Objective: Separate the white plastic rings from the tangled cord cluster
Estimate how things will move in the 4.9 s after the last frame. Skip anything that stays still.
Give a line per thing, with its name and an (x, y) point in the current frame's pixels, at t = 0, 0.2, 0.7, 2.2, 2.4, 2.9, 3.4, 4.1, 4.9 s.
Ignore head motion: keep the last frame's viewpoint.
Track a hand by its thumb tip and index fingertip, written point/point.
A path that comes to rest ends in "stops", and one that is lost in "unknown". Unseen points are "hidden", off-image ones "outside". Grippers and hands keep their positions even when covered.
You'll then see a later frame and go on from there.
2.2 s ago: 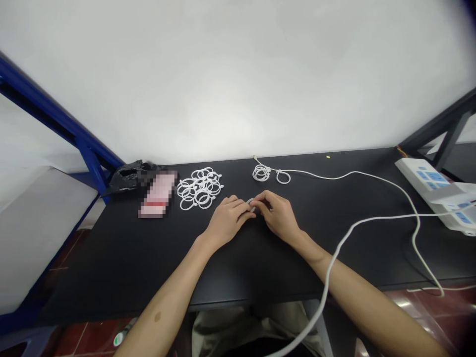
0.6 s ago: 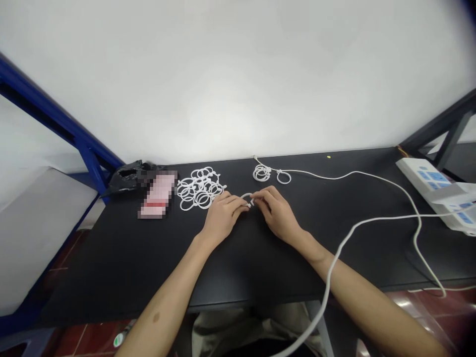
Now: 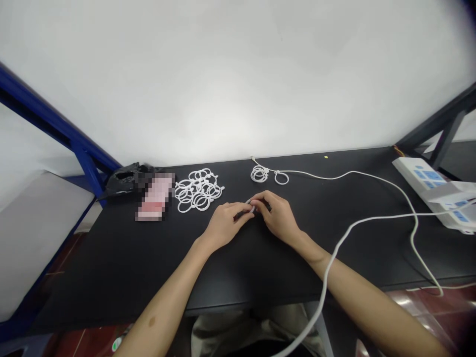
white plastic ring: (251, 203) (250, 204) (228, 189) hidden hidden hidden hidden hidden hidden
white plastic ring: (281, 178) (281, 178) (281, 178) (244, 197) (247, 200) (241, 215) (246, 211) hidden hidden
small bunch of white plastic rings: (259, 175) (259, 175) (259, 175) (259, 175) (259, 175) (259, 175) (259, 175) (257, 189) (248, 199)
left hand: (252, 214)/(254, 212) (252, 215)/(254, 215) (232, 196)/(233, 196) (243, 204)/(246, 204) (241, 202)/(246, 201) (240, 205)/(248, 204) (252, 216)/(253, 203) (219, 191)/(217, 180) (240, 201)/(241, 201)
right hand: (254, 200)/(252, 203) (256, 200)/(254, 205) (261, 192)/(262, 183) (251, 208)/(249, 207) (253, 204)/(253, 196) (246, 213)/(246, 210) (252, 204)/(253, 208) (259, 197)/(257, 193) (246, 212)/(244, 213)

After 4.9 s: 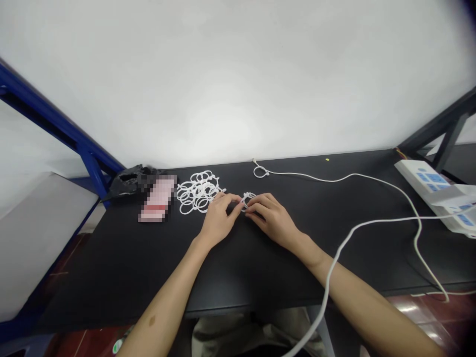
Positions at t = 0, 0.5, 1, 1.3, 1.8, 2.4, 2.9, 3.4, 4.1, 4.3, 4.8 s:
white plastic ring: hidden hidden (249, 205) (222, 187) hidden hidden hidden hidden hidden hidden hidden
white plastic ring: hidden hidden hidden hidden hidden hidden hidden hidden (249, 207) (238, 196) hidden
left hand: (241, 203)/(242, 203) (251, 216)/(250, 218) (252, 214)/(254, 216) (226, 194)/(226, 194) (233, 198)/(235, 194) (239, 199)/(242, 198) (250, 213)/(251, 194) (248, 209)/(248, 212) (254, 217)/(256, 221) (240, 203)/(243, 205) (232, 197)/(235, 195)
right hand: (247, 214)/(245, 215) (251, 208)/(249, 207) (256, 203)/(251, 206) (250, 208)/(253, 195) (252, 208)/(251, 207) (251, 208)/(252, 193) (253, 205)/(254, 206) (255, 203)/(249, 195) (254, 203)/(255, 209) (253, 203)/(253, 193) (252, 207)/(251, 207)

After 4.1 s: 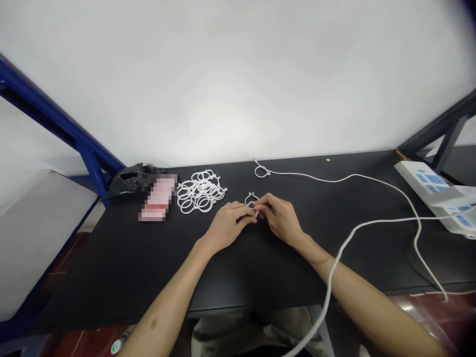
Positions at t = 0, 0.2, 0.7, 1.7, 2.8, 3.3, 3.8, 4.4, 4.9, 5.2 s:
small bunch of white plastic rings: (252, 202) (252, 200) (251, 200) (253, 205) (223, 187) hidden hidden hidden hidden hidden
white plastic ring: (251, 207) (240, 196) hidden hidden hidden hidden hidden hidden hidden hidden
white plastic ring: (261, 172) (261, 172) (261, 172) (261, 172) (261, 172) (261, 172) (256, 184) (250, 202) (253, 208) (254, 209)
left hand: (256, 217)/(258, 221) (242, 203)/(245, 204) (234, 197)/(237, 195) (254, 214)/(258, 215) (226, 194)/(228, 193) (239, 202)/(244, 202) (248, 208)/(252, 202) (252, 213)/(253, 213) (258, 221)/(255, 221) (258, 220)/(256, 221)
right hand: (257, 203)/(257, 209) (255, 203)/(255, 193) (254, 207)/(253, 207) (257, 201)/(255, 205) (258, 194)/(260, 181) (261, 186)/(265, 173) (256, 210)/(252, 209) (258, 208)/(256, 205) (258, 208)/(258, 211) (260, 206)/(261, 212)

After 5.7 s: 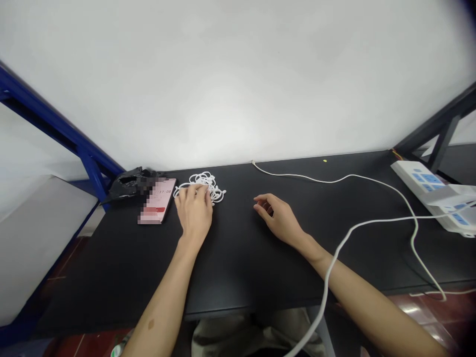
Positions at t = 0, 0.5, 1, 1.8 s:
left hand: (209, 191)/(209, 187) (245, 214)/(248, 207) stops

